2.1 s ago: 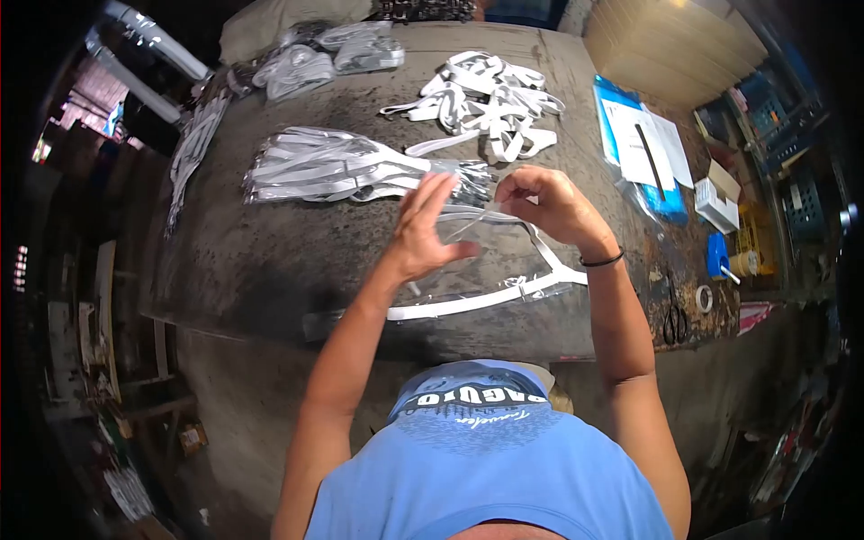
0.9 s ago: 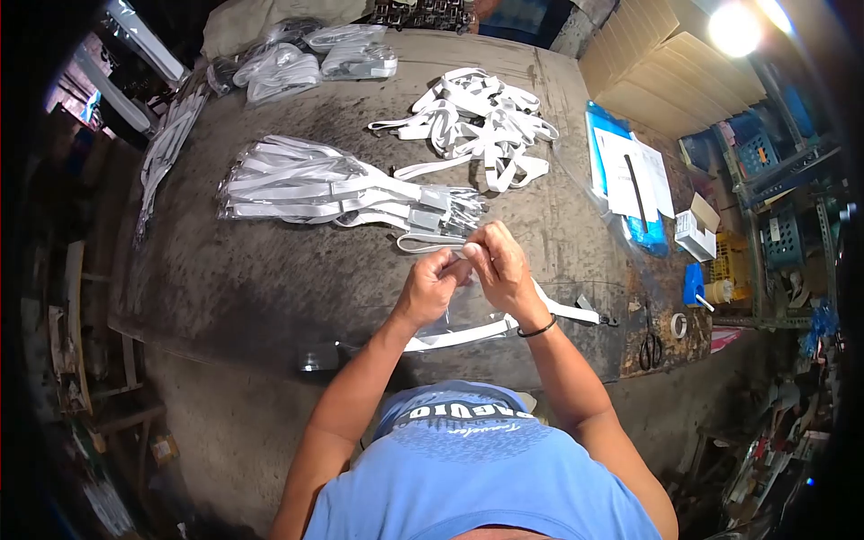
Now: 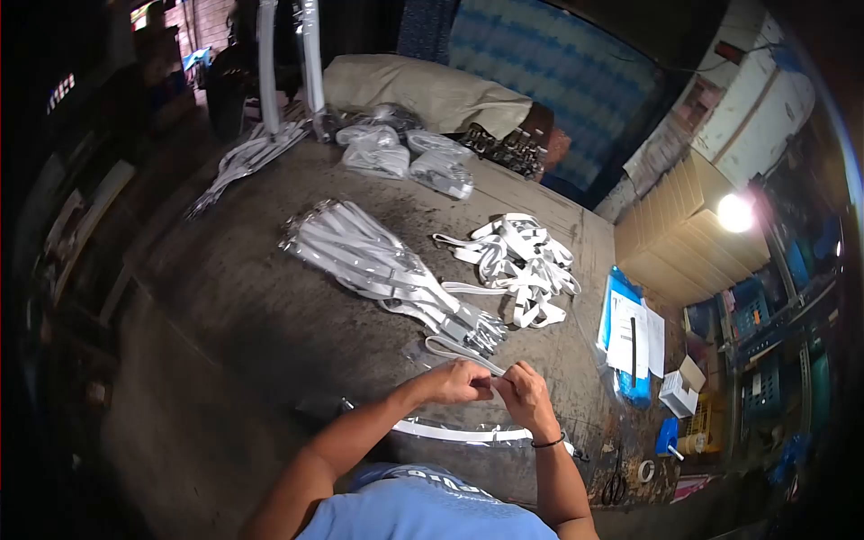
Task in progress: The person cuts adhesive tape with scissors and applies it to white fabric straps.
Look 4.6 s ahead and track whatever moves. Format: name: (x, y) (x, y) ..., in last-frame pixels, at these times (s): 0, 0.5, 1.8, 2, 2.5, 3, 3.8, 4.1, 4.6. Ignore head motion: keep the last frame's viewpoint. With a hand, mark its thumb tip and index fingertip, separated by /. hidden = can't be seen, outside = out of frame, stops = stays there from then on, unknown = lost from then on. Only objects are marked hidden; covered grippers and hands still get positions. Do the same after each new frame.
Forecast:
clear plastic sleeve: (439, 359) (447, 378) (483, 373) (488, 371) (430, 361) (291, 304) (463, 378) stops
left hand: (487, 394)/(479, 388) (482, 408)/(485, 405) (481, 382)/(473, 381) (488, 378)/(480, 378) (468, 391)/(464, 388) (276, 269)/(278, 263) (481, 353)/(479, 350) (490, 357)/(487, 352) (492, 334)/(489, 338)
right hand: (496, 382)/(503, 383) (486, 389)/(495, 391) (493, 366)/(496, 366) (498, 363)/(504, 367) (479, 376)/(480, 375) (436, 345)/(442, 336) (493, 368)/(490, 349) (501, 368)/(503, 353) (525, 355)/(523, 346)

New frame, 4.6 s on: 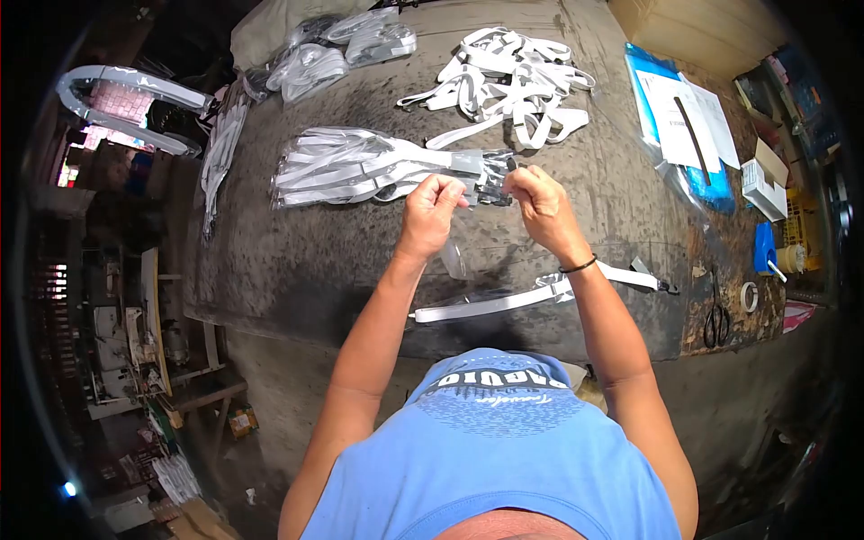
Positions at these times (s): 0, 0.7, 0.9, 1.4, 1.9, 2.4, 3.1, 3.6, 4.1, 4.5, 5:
clear plastic sleeve: (456, 250) (492, 221) (493, 224) (499, 223) (502, 230) (500, 228) (502, 221) (488, 214) (495, 215) (499, 214) (502, 213)
left hand: (460, 184)/(463, 188) (493, 183)/(487, 190) (494, 181)/(490, 185) (501, 177)/(503, 180) (509, 188)/(503, 192) (505, 178)/(501, 186) (506, 189)/(504, 185) (498, 184)/(496, 183) (500, 181)/(499, 184) (504, 169)/(504, 179) (506, 170)/(505, 176)
right hand: (520, 189)/(510, 180) (500, 200)/(509, 195) (507, 195)/(513, 189) (516, 184)/(519, 175) (519, 192)/(522, 186) (537, 185)/(534, 168) (533, 191)/(533, 181) (545, 181)/(546, 171) (535, 188)/(536, 177) stops

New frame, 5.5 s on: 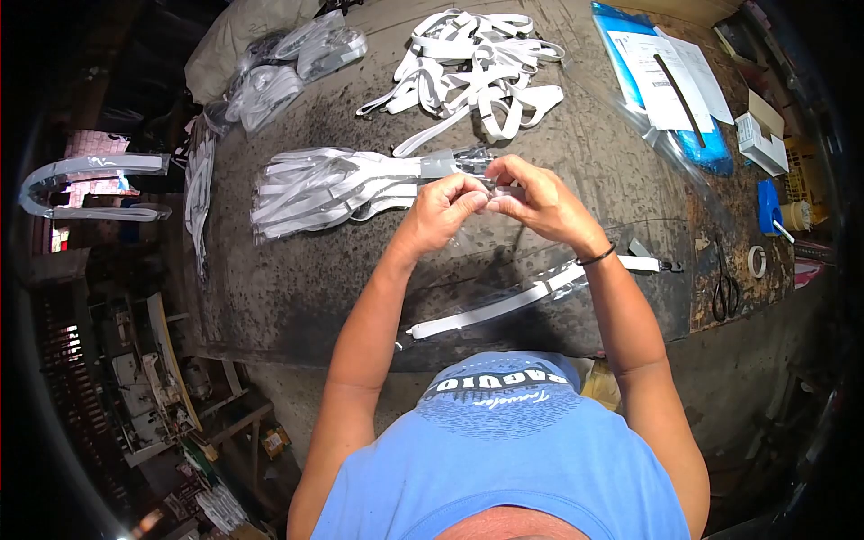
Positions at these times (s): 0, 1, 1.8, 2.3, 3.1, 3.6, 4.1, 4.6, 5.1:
clear plastic sleeve: (475, 235) (486, 241) (520, 196) (529, 179) (497, 133) (459, 117) (461, 113) (469, 112) (476, 116)
white Y-shaped suspenders: (567, 273) (567, 273) (592, 228) (575, 201) (561, 194) (565, 203) (574, 221) (581, 231) (587, 234)
left hand: (482, 197)/(482, 196) (502, 216)/(498, 214) (531, 193)/(529, 140) (446, 222)/(454, 216) (508, 134)/(534, 152) (496, 110)/(498, 108) (516, 131)/(512, 130) (526, 150)/(525, 148) (536, 160)/(533, 159)
right hand: (493, 198)/(495, 180) (513, 220)/(517, 209) (529, 174)/(530, 171) (564, 153)/(564, 162) (553, 116)/(545, 124) (540, 171)/(539, 172) (543, 179)/(540, 185) (544, 185)/(546, 189) (565, 206)/(565, 212)

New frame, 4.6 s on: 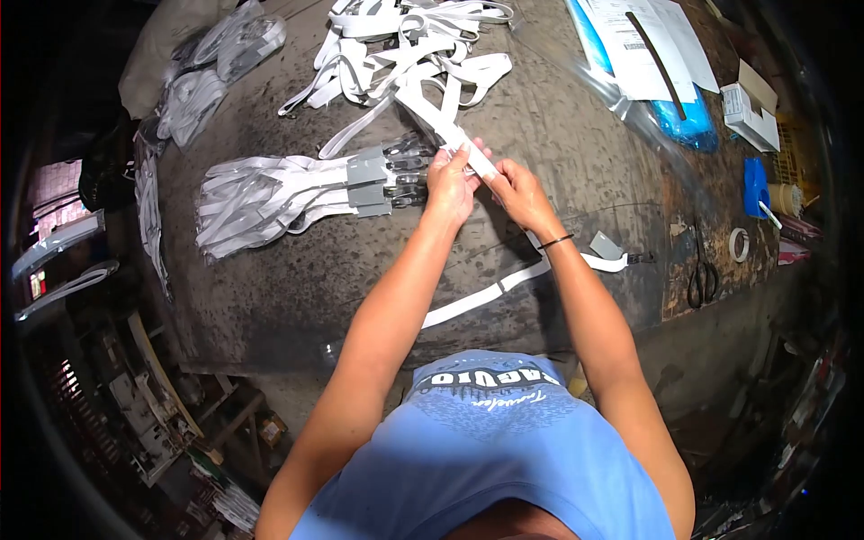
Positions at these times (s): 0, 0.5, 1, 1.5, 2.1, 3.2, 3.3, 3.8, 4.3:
clear plastic sleeve: (398, 97) (406, 100) (411, 99) (409, 104) (406, 127) (391, 99) (401, 112) (428, 133) (428, 133)
white Y-shaped suspenders: (531, 238) (540, 237) (541, 243) (543, 240) (549, 235) (546, 211) (548, 212) (549, 213) (556, 219)
tangled pile of white straps: (402, 51) (402, 51) (402, 51) (402, 51) (402, 51) (402, 51) (402, 51) (400, 40) (409, 28)
left hand: (464, 141)/(464, 137) (477, 150)/(475, 147) (490, 159)/(488, 158) (510, 173)/(508, 171) (512, 182)/(508, 176) (278, 24)/(260, 30) (310, 39)/(296, 33) (373, 71)/(370, 70) (406, 47)/(401, 49)
right hand: (488, 180)/(492, 181) (516, 200)/(516, 205) (520, 212)/(524, 215) (527, 203)/(525, 208) (532, 203)/(530, 196) (549, 202)/(547, 205) stops

